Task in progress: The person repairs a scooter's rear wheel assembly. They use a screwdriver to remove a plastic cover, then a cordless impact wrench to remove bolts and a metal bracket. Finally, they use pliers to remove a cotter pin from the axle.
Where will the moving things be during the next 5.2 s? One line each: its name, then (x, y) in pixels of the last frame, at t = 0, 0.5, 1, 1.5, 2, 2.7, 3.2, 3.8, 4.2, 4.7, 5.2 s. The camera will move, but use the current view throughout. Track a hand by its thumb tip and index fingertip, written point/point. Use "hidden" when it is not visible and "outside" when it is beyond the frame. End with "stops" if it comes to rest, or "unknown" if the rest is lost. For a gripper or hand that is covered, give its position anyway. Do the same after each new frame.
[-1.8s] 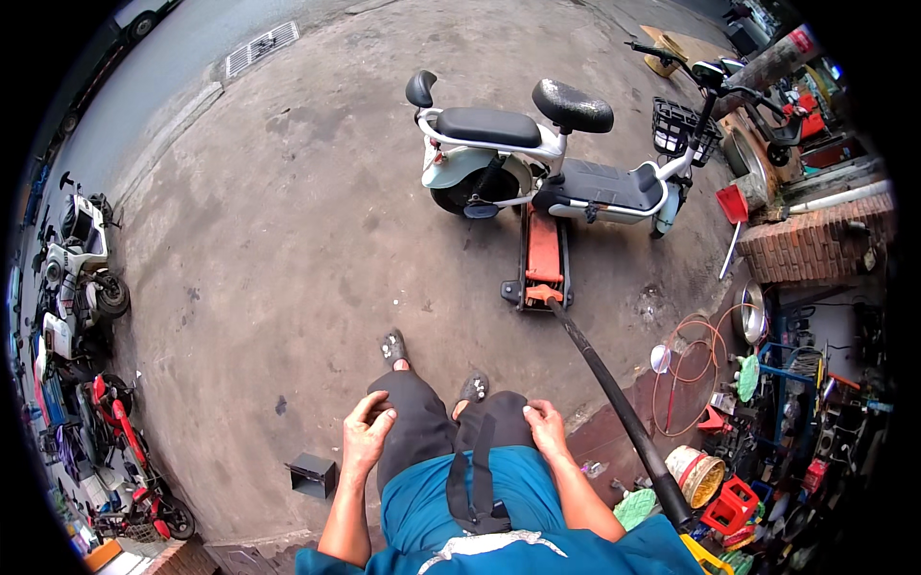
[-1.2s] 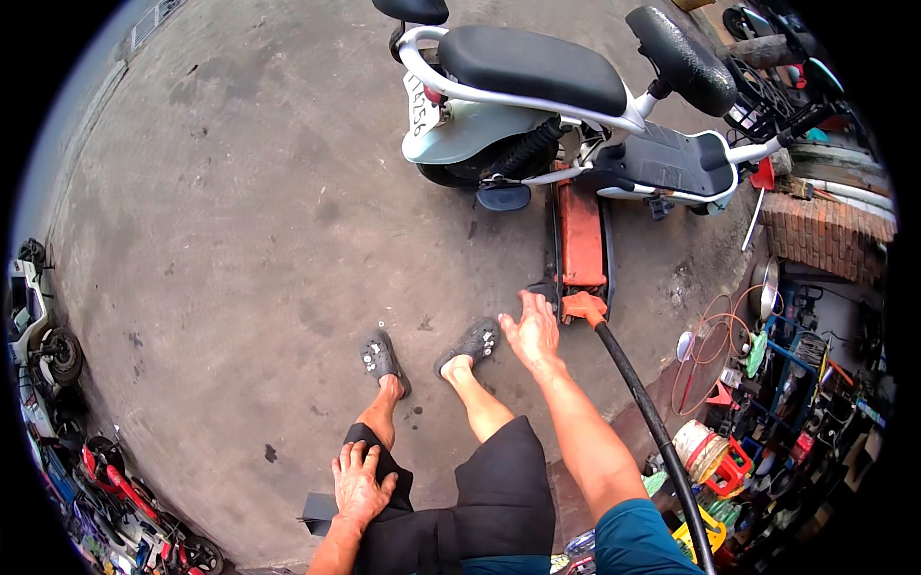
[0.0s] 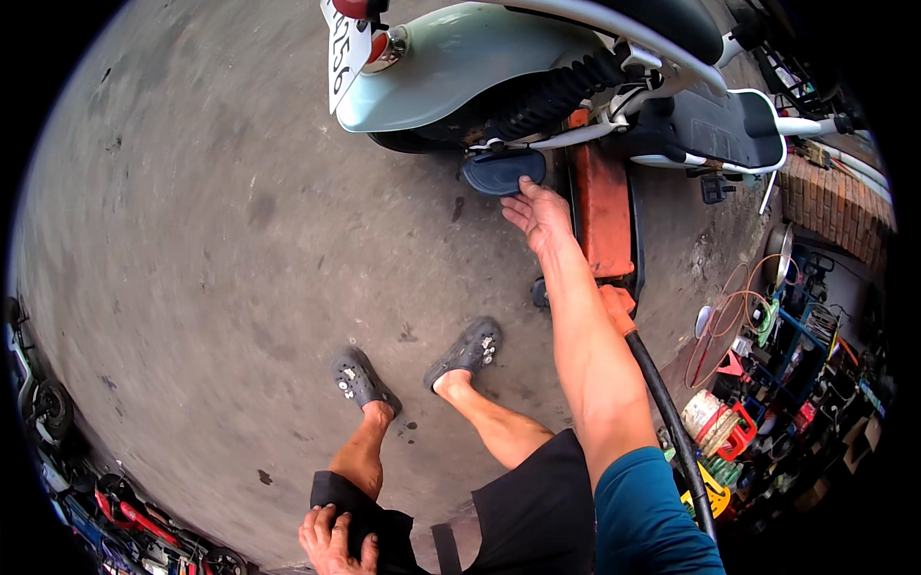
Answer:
left hand: (374, 542)/(350, 519) (343, 496)/(342, 475) (329, 462)/(327, 445) (457, 540)/(462, 514) outside (613, 533)/(615, 518) (682, 538)/(682, 529) (671, 528)/(670, 520) (692, 490)/(690, 486) (680, 439)/(679, 437) (684, 440)/(683, 436)
right hand: (522, 174)/(517, 182) (518, 180)/(496, 175) (484, 181)/(471, 178) (425, 522)/(425, 501) outside/(456, 563) (623, 570)/(619, 565) outside (645, 557)/(641, 555) (677, 518)/(673, 516) (680, 509)/(682, 505) (683, 505)/(683, 503)

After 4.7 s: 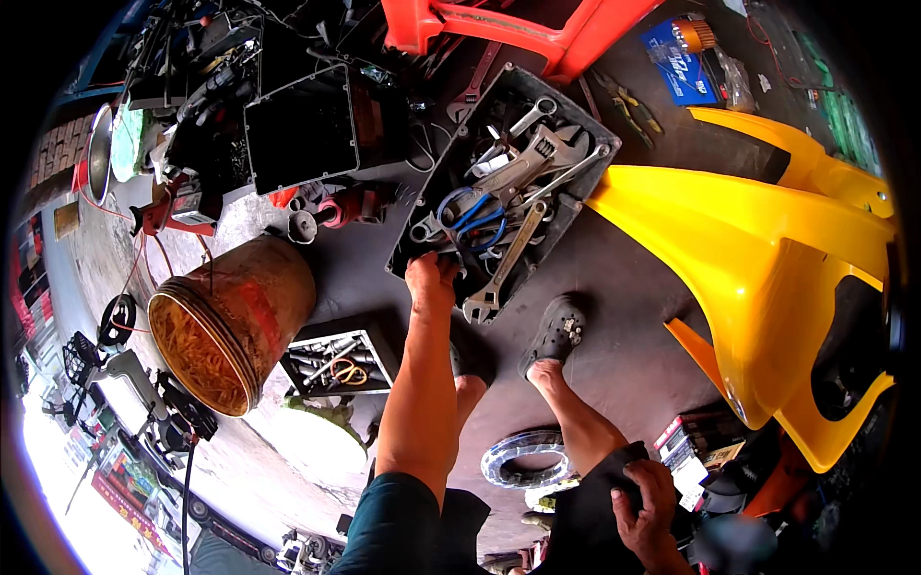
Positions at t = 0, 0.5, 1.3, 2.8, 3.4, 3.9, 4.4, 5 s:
red and black screwdriver: hidden hidden outside outside (239, 546) (183, 512) (162, 461) (160, 461)
left hand: (430, 254)/(433, 245) (443, 238)/(429, 235) outside outside (244, 554)/(247, 549) (190, 515)/(190, 515) (168, 465)/(164, 465) (167, 461)/(163, 461)
right hand: (619, 494)/(632, 472) (633, 475)/(644, 454) outside (232, 561)/(233, 553) (186, 522)/(179, 514) (179, 511)/(181, 509) (192, 483)/(182, 478) (180, 477)/(183, 484)

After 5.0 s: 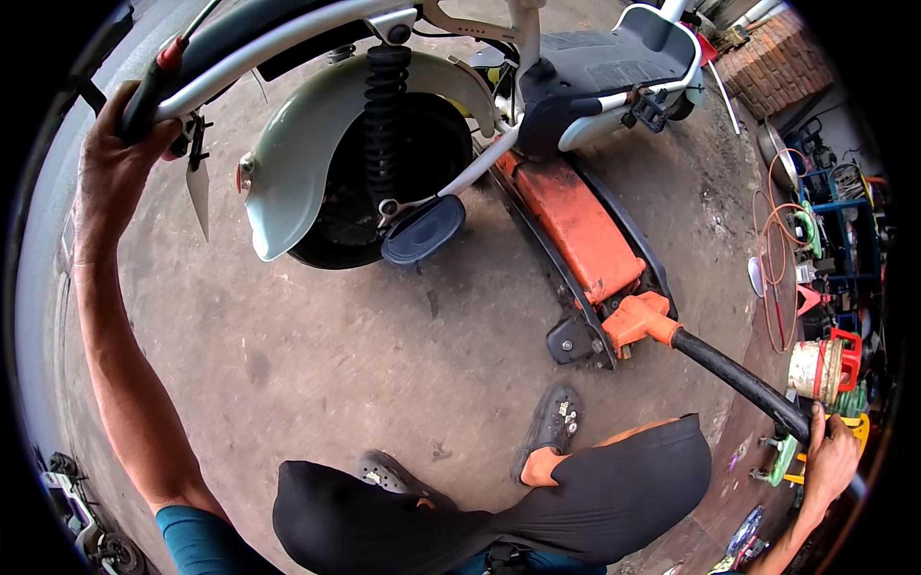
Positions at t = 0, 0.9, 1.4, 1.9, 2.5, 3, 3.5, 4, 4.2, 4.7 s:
red and black screwdriver: (170, 57) (152, 52) hidden hidden (341, 324) (447, 340) (452, 335) (449, 343) (459, 342) (455, 334)
orange floor jack with long black handle: (607, 270) (607, 273) (605, 278) (608, 280) (598, 250) stops
right hand: (826, 410)/(833, 433) (785, 458)/(781, 477) (762, 475)/(756, 490) (765, 425)/(772, 423) (423, 209)/(413, 197) (387, 212)/(399, 189) stops

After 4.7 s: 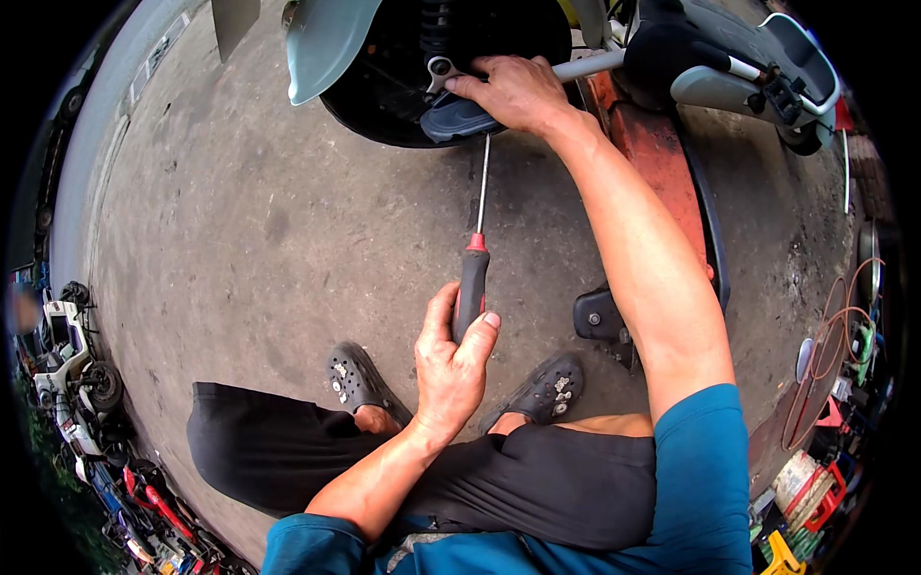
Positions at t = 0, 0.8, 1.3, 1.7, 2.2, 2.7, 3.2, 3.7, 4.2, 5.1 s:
red and black screwdriver: (476, 246) (463, 239) (480, 249) (482, 251) (476, 241) (512, 229) (522, 226) (560, 257) (547, 242) (548, 241)
left hand: (492, 316)/(466, 285) (465, 308)/(463, 288) (505, 320)/(470, 280) (505, 323)/(471, 282) (500, 316)/(480, 282) (564, 304)/(532, 258) (569, 261)/(574, 264) (567, 220)/(571, 246) (538, 167)/(551, 195) (528, 169)/(534, 187)
right hand: (453, 85)/(472, 72) (454, 86)/(474, 76) (451, 85)/(476, 72) (451, 86)/(477, 76) (451, 88)/(477, 73) (451, 88)/(472, 74) (460, 85)/(477, 82) (618, 249)/(578, 270) (544, 314)/(566, 313) (543, 274)/(555, 279)

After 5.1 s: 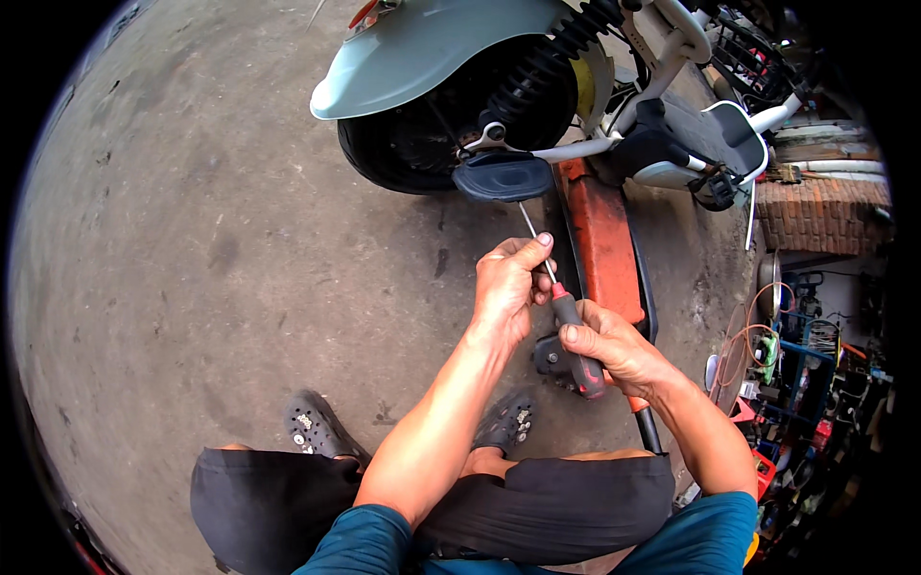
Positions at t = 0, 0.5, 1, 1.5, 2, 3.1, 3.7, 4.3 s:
right hand: (571, 324)/(560, 326) (565, 316)/(555, 317) (574, 313)/(542, 309) (570, 314)/(543, 313) (572, 307)/(552, 311) (563, 308)/(537, 307) (581, 306)/(543, 308) (570, 322)/(540, 321)

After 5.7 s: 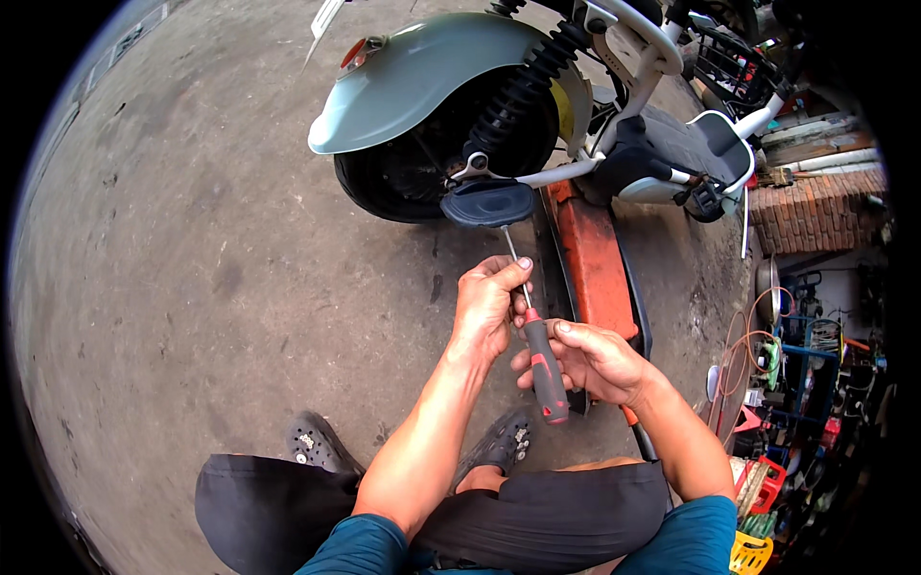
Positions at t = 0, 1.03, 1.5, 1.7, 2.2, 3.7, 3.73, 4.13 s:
red and black screwdriver: (532, 319) (542, 322) (545, 322) (544, 319) (543, 323) (558, 320) (560, 320) (520, 345)
left hand: (526, 258)/(528, 266) (529, 259)/(528, 268) (529, 257)/(529, 267) (523, 254)/(528, 264) (525, 258)/(524, 266) (524, 253)/(534, 254) (524, 253)/(536, 253) (510, 272)/(521, 276)
right hand: (554, 332)/(525, 332) (561, 333)/(530, 342) (550, 333)/(537, 341) (568, 331)/(535, 343) (561, 327)/(526, 331) (554, 247)/(542, 260) (548, 239)/(534, 255) (510, 239)/(499, 253)

